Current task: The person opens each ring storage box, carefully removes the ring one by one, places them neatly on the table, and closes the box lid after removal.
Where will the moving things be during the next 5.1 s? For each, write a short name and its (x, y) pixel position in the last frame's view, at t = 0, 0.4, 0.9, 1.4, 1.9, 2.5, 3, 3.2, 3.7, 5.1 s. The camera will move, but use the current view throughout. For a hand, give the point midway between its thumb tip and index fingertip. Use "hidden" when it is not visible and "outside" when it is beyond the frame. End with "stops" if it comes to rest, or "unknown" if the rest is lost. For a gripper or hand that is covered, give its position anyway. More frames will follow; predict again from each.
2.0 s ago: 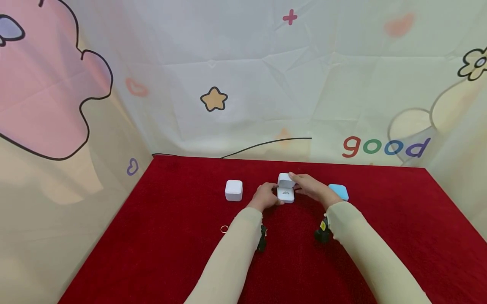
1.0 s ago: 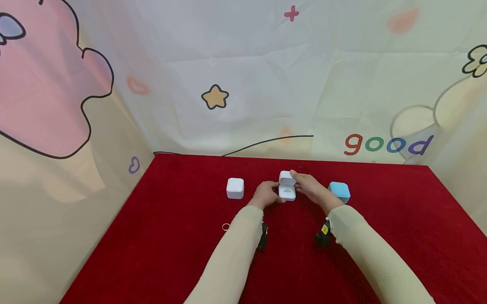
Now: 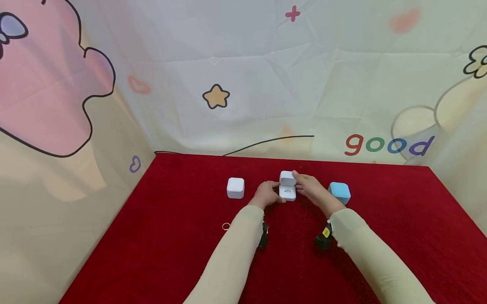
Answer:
right hand: (293, 172) (295, 173) (298, 174) (299, 179) (294, 185) (291, 187) stops

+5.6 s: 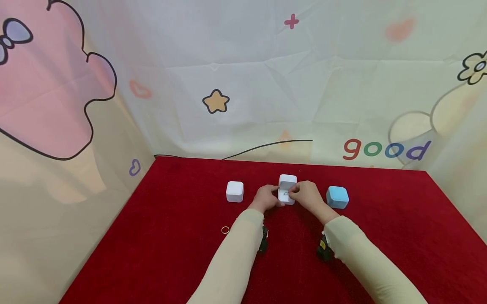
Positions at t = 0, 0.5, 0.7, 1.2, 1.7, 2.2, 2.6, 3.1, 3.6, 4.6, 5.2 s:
silver ring: (286, 194) (287, 194) (287, 194) (287, 195) (289, 193) (289, 193) (289, 193) (289, 192) (289, 193) (291, 201) (290, 207)
right hand: (289, 192) (289, 191) (289, 192) (290, 191) (291, 191) (291, 191) (291, 190) (290, 190) (291, 191) (293, 199) (292, 204)

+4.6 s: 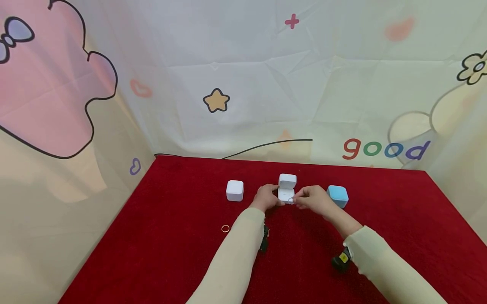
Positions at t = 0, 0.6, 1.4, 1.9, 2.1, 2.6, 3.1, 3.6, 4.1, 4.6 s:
silver ring: (291, 200) (290, 206) (289, 216) (289, 222) (289, 223) (287, 226) (287, 229) stops
right hand: (292, 198) (291, 203) (291, 212) (290, 217) (290, 218) (289, 221) (289, 224) stops

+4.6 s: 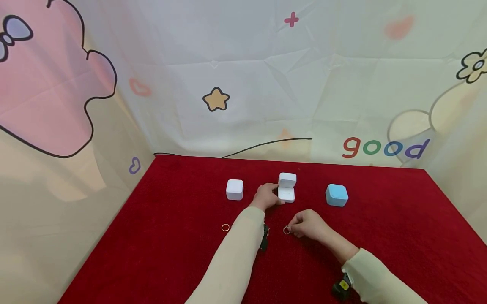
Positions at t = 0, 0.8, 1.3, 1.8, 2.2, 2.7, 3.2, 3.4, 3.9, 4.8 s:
right hand: (289, 225) (288, 224) (288, 224) (288, 224) (289, 219) (293, 207) (295, 196) (296, 193) (296, 185) (296, 178)

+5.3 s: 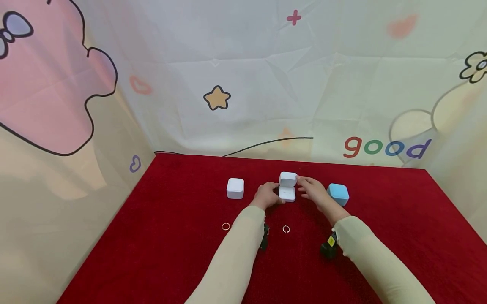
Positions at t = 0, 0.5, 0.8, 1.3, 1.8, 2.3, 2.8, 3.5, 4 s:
right hand: (297, 176) (294, 174) (292, 174) (291, 174) (289, 177) (290, 178) (289, 179) (289, 181) (287, 184)

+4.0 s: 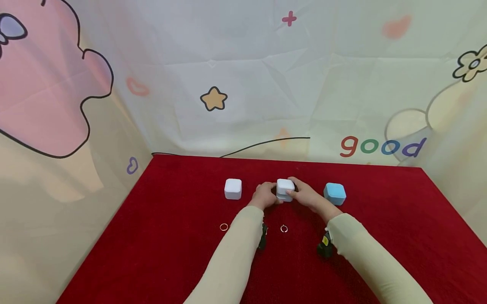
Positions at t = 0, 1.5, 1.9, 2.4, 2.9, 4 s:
left hand: (280, 190) (280, 190) (279, 190) (281, 190) (280, 189) (275, 178)
right hand: (285, 184) (285, 187) (285, 187) (285, 187) (286, 187) (295, 184)

